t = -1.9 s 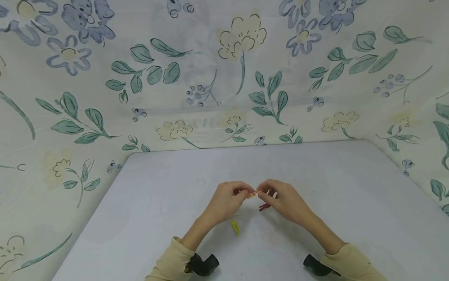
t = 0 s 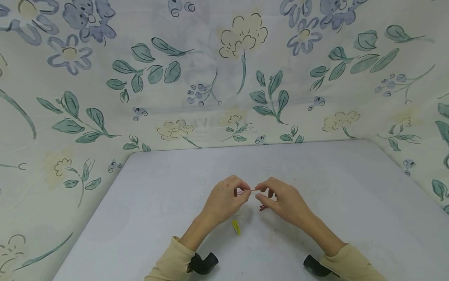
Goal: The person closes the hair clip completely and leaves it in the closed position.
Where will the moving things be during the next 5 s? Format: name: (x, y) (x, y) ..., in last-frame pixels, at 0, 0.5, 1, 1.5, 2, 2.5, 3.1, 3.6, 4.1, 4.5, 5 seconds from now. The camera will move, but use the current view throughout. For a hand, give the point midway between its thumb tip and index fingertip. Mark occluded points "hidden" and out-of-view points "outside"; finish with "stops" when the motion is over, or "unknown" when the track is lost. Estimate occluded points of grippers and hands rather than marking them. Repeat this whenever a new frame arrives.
orange hair clip: (253, 191) (254, 190) (254, 190) (254, 193) (254, 194) (254, 195) (253, 195) (253, 195) (254, 191) (258, 179) (260, 181)
left hand: (237, 191) (237, 189) (237, 190) (237, 193) (237, 195) (239, 196) (238, 193) (238, 194) (241, 191) (244, 179) (246, 180)
right hand: (245, 193) (246, 192) (247, 191) (248, 193) (248, 197) (247, 196) (246, 197) (244, 198) (248, 193) (250, 182) (252, 181)

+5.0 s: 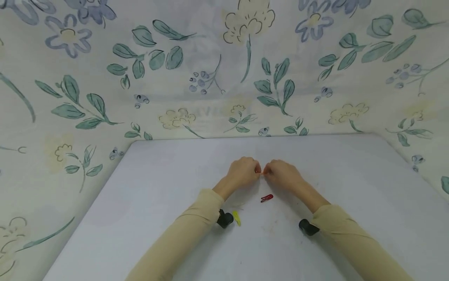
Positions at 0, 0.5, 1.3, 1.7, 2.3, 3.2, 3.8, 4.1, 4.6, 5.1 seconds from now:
white hair clip: hidden (236, 209) (236, 209) (236, 209) (236, 209) (236, 209) (236, 208) (237, 203) (238, 195) (239, 187)
left hand: (248, 173) (244, 178) (241, 177) (231, 176) (225, 185) (220, 208) (221, 206) (221, 203) (221, 194) (222, 186)
right hand: (254, 174) (252, 178) (252, 180) (242, 184) (232, 198) (228, 209) (229, 207) (228, 204) (228, 196) (230, 189)

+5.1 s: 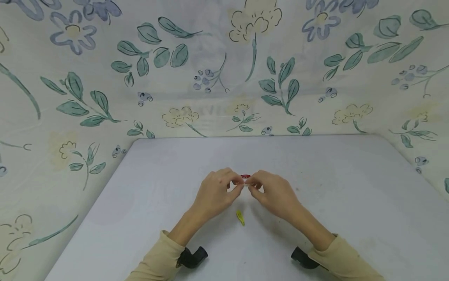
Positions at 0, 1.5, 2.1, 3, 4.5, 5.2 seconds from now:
white hair clip: (246, 184) (247, 180) (248, 181) (248, 183) (253, 180) (262, 176)
left hand: (230, 184) (231, 180) (232, 182) (233, 183) (238, 181) (248, 176)
right hand: (237, 186) (240, 182) (240, 183) (240, 183) (243, 181) (255, 176)

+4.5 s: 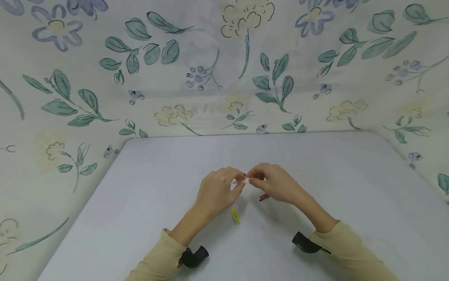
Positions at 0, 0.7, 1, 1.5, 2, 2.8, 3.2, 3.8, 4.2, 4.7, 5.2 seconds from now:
white hair clip: (248, 179) (257, 175) (258, 180) (258, 182) stops
left hand: (232, 180) (243, 175) (242, 179) (241, 181) (241, 181) (239, 181) (240, 187) (250, 192) stops
right hand: (238, 180) (249, 175) (250, 178) (251, 180) (251, 180) (249, 180) (248, 187) (256, 192) stops

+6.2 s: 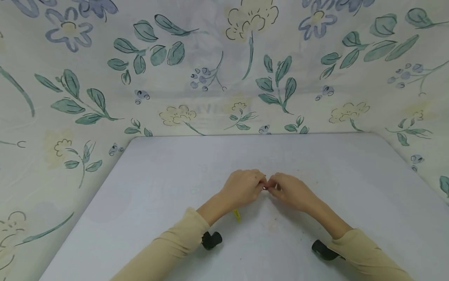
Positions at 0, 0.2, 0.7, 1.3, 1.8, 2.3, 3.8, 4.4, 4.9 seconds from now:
red hair clip: (266, 188) (264, 184) (259, 173) (253, 171) (251, 173) stops
left hand: (252, 184) (249, 180) (244, 176) (236, 171) (234, 174) stops
right hand: (256, 188) (255, 185) (254, 174) (246, 172) (243, 174) stops

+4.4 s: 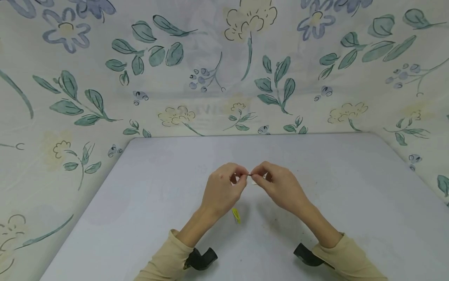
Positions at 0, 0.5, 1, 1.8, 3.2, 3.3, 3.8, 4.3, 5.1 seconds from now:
red hair clip: (250, 175) (248, 175) (244, 174) (243, 179) (240, 188) stops
left hand: (234, 175) (234, 176) (230, 174) (228, 179) (225, 187) (225, 187) (224, 188) (225, 189) (223, 205)
right hand: (241, 177) (241, 177) (237, 175) (234, 179) (233, 187) (233, 187) (233, 188) (235, 189) (228, 212)

